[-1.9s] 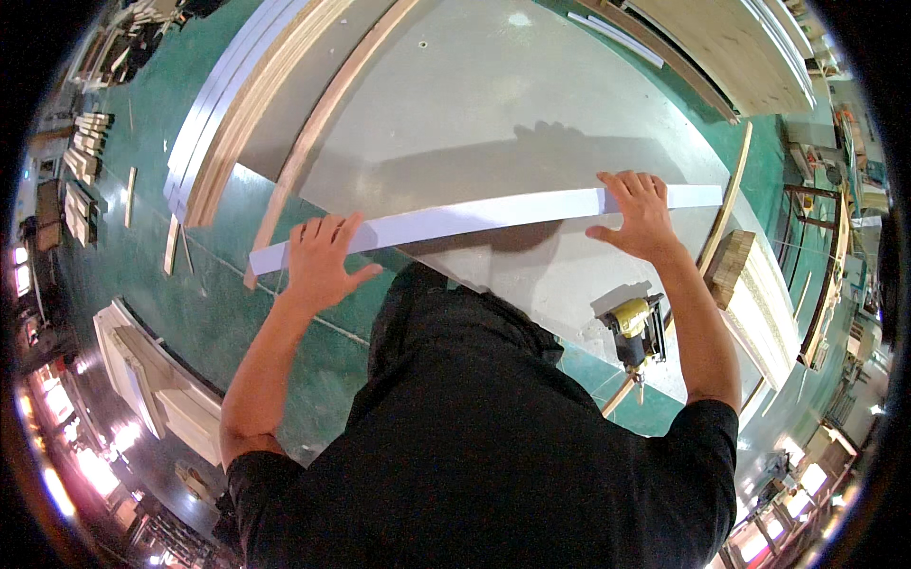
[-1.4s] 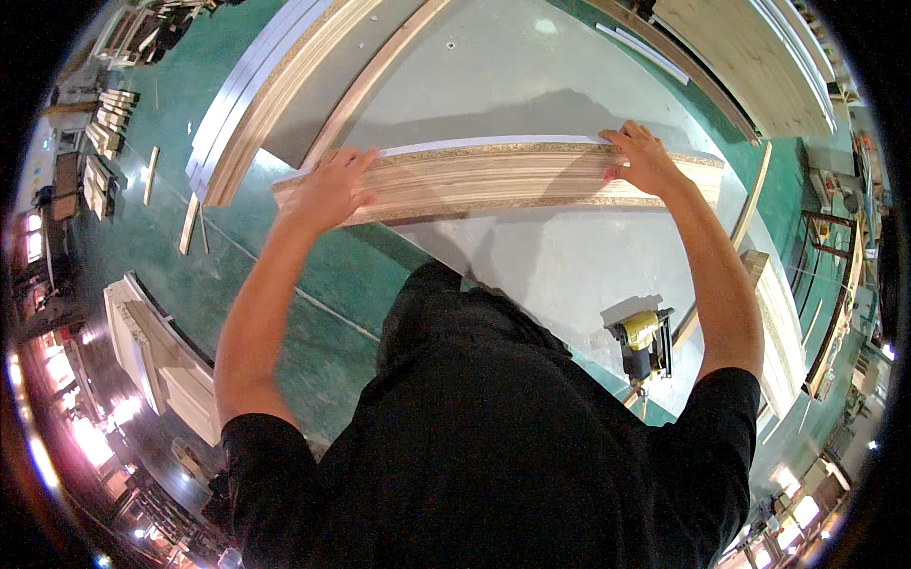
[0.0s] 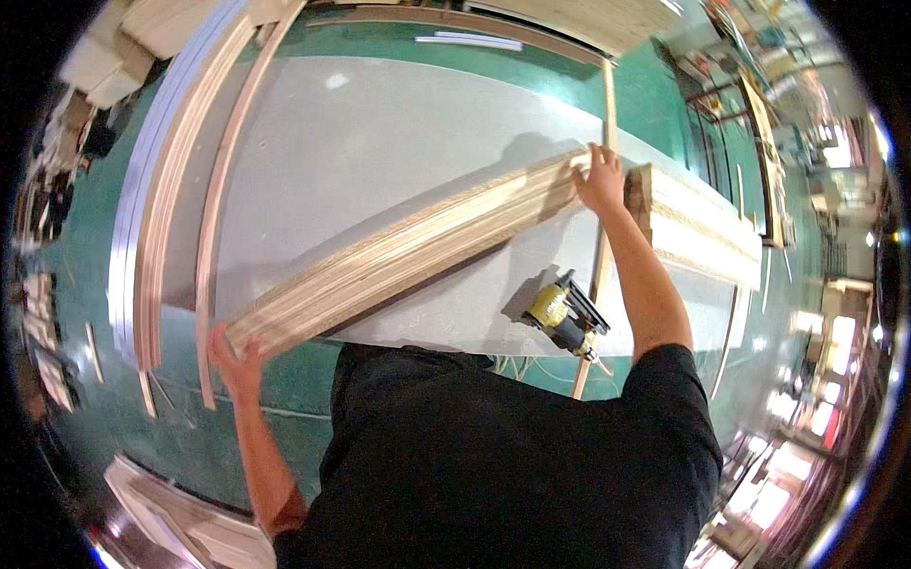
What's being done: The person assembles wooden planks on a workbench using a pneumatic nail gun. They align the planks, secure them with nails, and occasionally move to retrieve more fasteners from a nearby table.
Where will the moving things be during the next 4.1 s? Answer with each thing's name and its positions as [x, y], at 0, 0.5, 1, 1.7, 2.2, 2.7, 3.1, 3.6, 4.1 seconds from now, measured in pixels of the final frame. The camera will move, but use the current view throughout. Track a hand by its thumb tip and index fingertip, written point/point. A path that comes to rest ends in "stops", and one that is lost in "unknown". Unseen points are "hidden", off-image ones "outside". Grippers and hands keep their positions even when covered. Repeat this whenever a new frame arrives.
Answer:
bundle of wooden strips: [416, 248] [425, 251] [400, 249] [390, 254] [350, 269] [324, 280] [310, 282] [288, 288] [281, 284]
yellow pneumatic nail gun: [564, 314] [564, 314] [564, 314] [566, 319] [580, 304] [433, 342] [264, 360] [249, 347] [260, 338]
left hand: [259, 339]/[227, 323] [241, 339]/[236, 333] [241, 322]/[233, 320] [265, 359]/[241, 306] [267, 341]/[252, 286] [270, 336]/[257, 286] [272, 332]/[255, 284] stops
right hand: [576, 176]/[592, 150] [605, 172]/[615, 170] [612, 172]/[617, 172] [561, 311]/[576, 281] [569, 321]/[598, 284] [458, 358]/[449, 325] [300, 368]/[286, 344] [283, 350]/[275, 333] [299, 340]/[283, 319]

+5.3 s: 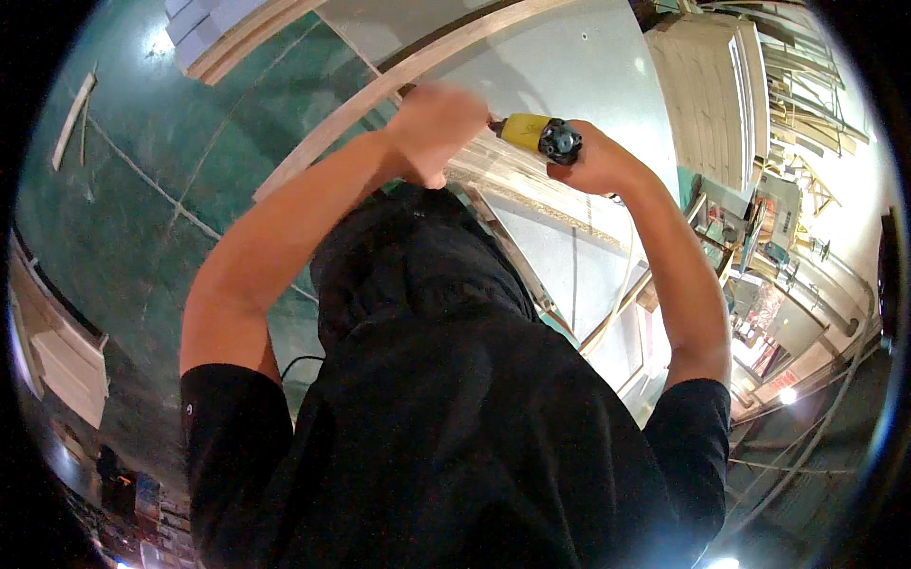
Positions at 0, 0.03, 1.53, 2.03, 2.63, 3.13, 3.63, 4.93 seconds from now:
bundle of wooden strips: [538, 182] [540, 181] [594, 210] [570, 196] [569, 197] [568, 197] [590, 209] [610, 221]
yellow pneumatic nail gun: [539, 137] [540, 136] [622, 260] [627, 251] [639, 220] [640, 217] [648, 250] [665, 280]
left hand: [439, 173]/[487, 122] [438, 175]/[485, 123] [568, 224]/[612, 203] [569, 221]/[609, 203] [573, 224]/[602, 199] [573, 226]/[599, 200] [570, 224]/[600, 197] [632, 255]/[656, 243]
right hand: [555, 172]/[550, 151] [555, 173]/[551, 153] [630, 268]/[626, 249] [631, 263]/[627, 248] [642, 245]/[638, 211] [644, 234]/[639, 213] [653, 271]/[653, 248] [668, 285]/[666, 276]

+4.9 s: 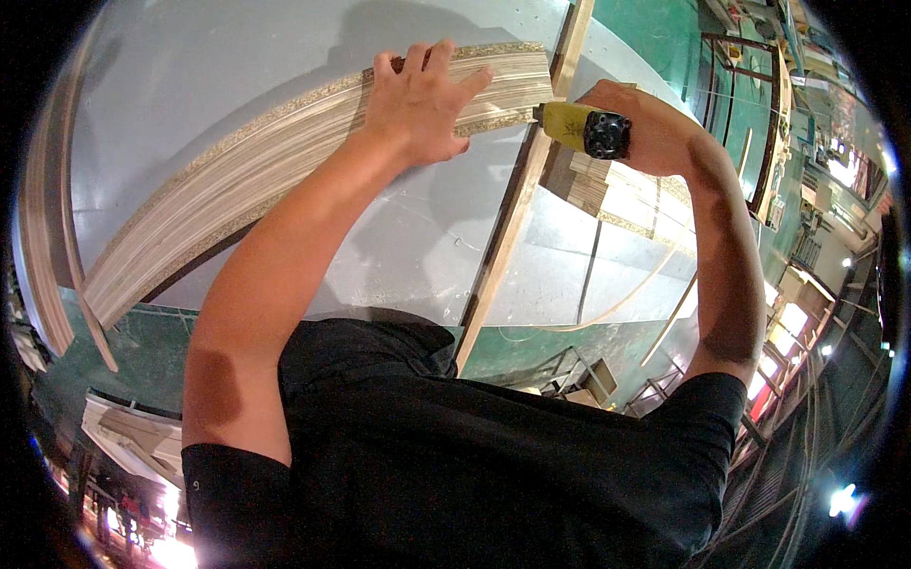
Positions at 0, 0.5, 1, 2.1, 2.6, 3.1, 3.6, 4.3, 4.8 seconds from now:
bundle of wooden strips: [299, 145] [293, 150] [288, 156] [285, 153] [281, 156] [280, 157] [273, 162] [243, 169] [243, 144]
yellow pneumatic nail gun: [585, 128] [582, 122] [572, 120] [574, 61] [570, 56] [568, 53] [581, 157] [367, 249] [382, 271]
left hand: [458, 129]/[491, 71] [460, 131]/[488, 72] [460, 128]/[489, 72] [460, 133]/[490, 75] [464, 137]/[488, 76] [460, 131]/[485, 73] [468, 129]/[488, 71] [162, 274]/[141, 197] [122, 294]/[105, 220]
right hand: [598, 136]/[582, 118] [604, 141]/[575, 104] [600, 142]/[565, 104] [595, 94]/[569, 47] [595, 85]/[565, 39] [595, 83]/[563, 35] [586, 208]/[582, 162] [366, 284]/[372, 236] [298, 252]/[340, 213]

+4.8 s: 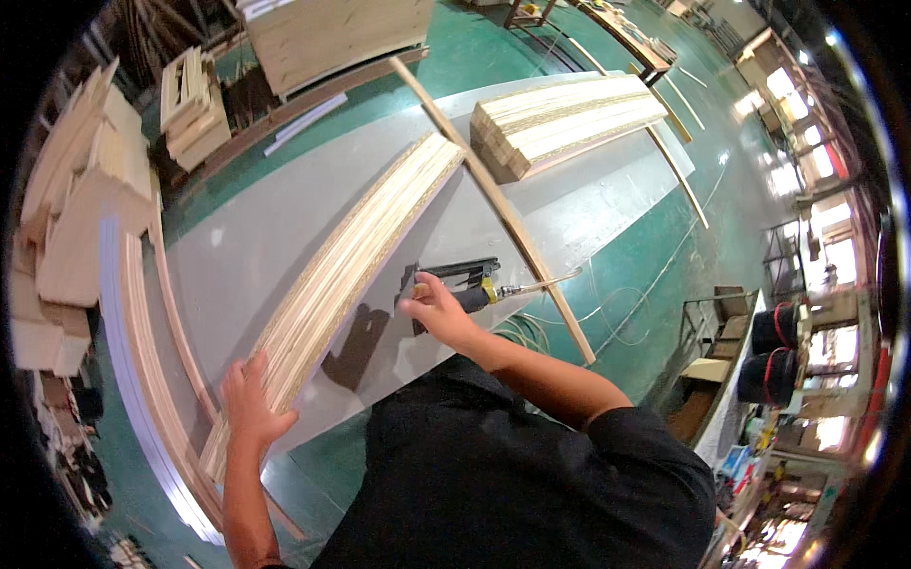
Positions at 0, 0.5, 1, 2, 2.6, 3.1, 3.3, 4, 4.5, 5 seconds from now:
bundle of wooden strips: [339, 267] [373, 241] [581, 190] [594, 86] [558, 93] [549, 97] [542, 95] [546, 99] [555, 90] [557, 90]
left hand: [291, 414]/[262, 355] [306, 443]/[273, 396] [502, 284]/[504, 232] [533, 114]/[540, 84] [484, 118]/[476, 74] [496, 140]/[484, 93] [482, 140]/[469, 96] [490, 141]/[480, 96] stops
right hand: [405, 302]/[415, 278] [388, 238]/[380, 237] [607, 188]/[600, 191] [585, 123]/[596, 108] [565, 119]/[555, 79] [566, 117]/[536, 79] [556, 119]/[521, 82] [565, 114]/[535, 81] stops

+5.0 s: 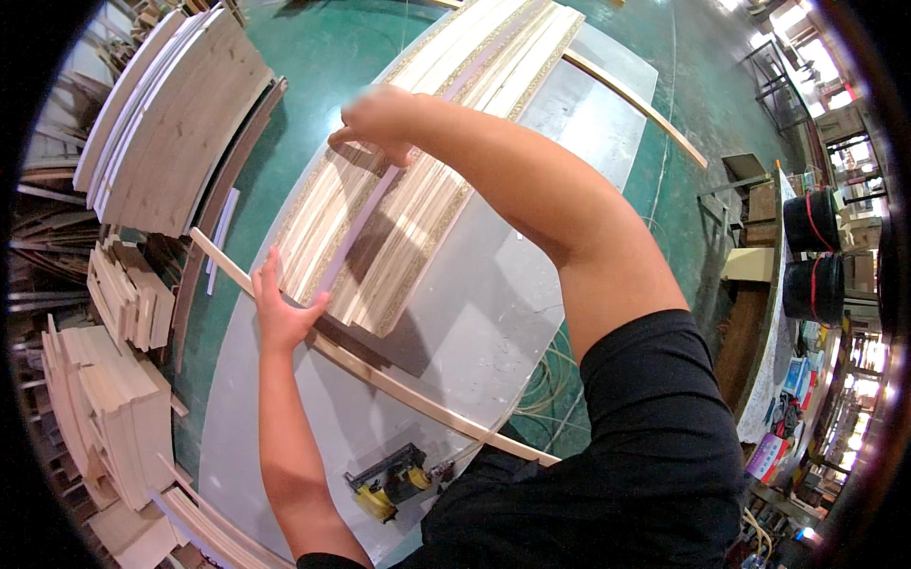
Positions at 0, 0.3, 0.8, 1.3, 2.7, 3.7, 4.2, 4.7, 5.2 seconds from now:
bundle of wooden strips: [373, 131] [371, 128] [374, 128] [345, 151] hidden hidden hidden hidden [376, 129]
bundle of wooden strips: [211, 538] [211, 538] [211, 538] [211, 538] [211, 538] outside [280, 516] [279, 516] [311, 439]
left hand: [322, 297]/[275, 246] [321, 296]/[276, 244] [321, 299]/[274, 247] [328, 299]/[270, 253] outside outside outside outside outside
right hand: [411, 154]/[335, 146] [409, 154]/[337, 144] [410, 159]/[333, 146] [390, 161]/[320, 148] unknown

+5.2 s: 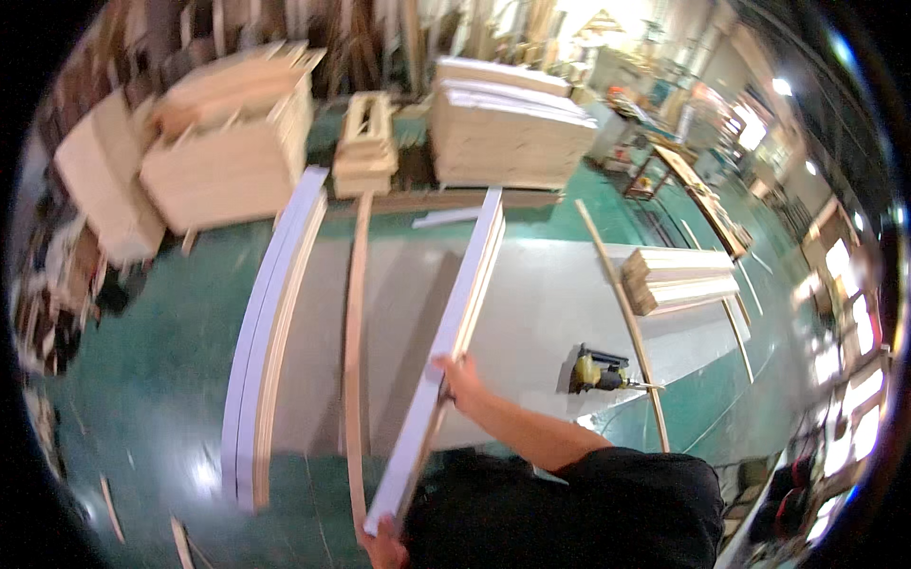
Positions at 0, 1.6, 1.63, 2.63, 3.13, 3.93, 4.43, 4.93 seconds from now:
bundle of wooden strips: [448, 349] [446, 361] [446, 361] [446, 361] [446, 361] [458, 374] [471, 368] [463, 383]
white-faced wooden strip: hidden [399, 299] [403, 300] [466, 325] [523, 376] [504, 388] [511, 380] [514, 375]
left hand: [380, 533]/[379, 523] [403, 471]/[388, 461] [404, 469]/[389, 460] [386, 457]/[374, 452] [450, 508]/[442, 499] [451, 485]/[421, 467] [454, 482]/[419, 453] [413, 497]/[386, 493]
right hand: [435, 362]/[458, 355] [399, 352]/[385, 348] [401, 354]/[387, 350] [461, 350]/[454, 342] [527, 376]/[522, 372] [495, 367]/[468, 335] [500, 369]/[478, 343] [533, 282]/[534, 261]

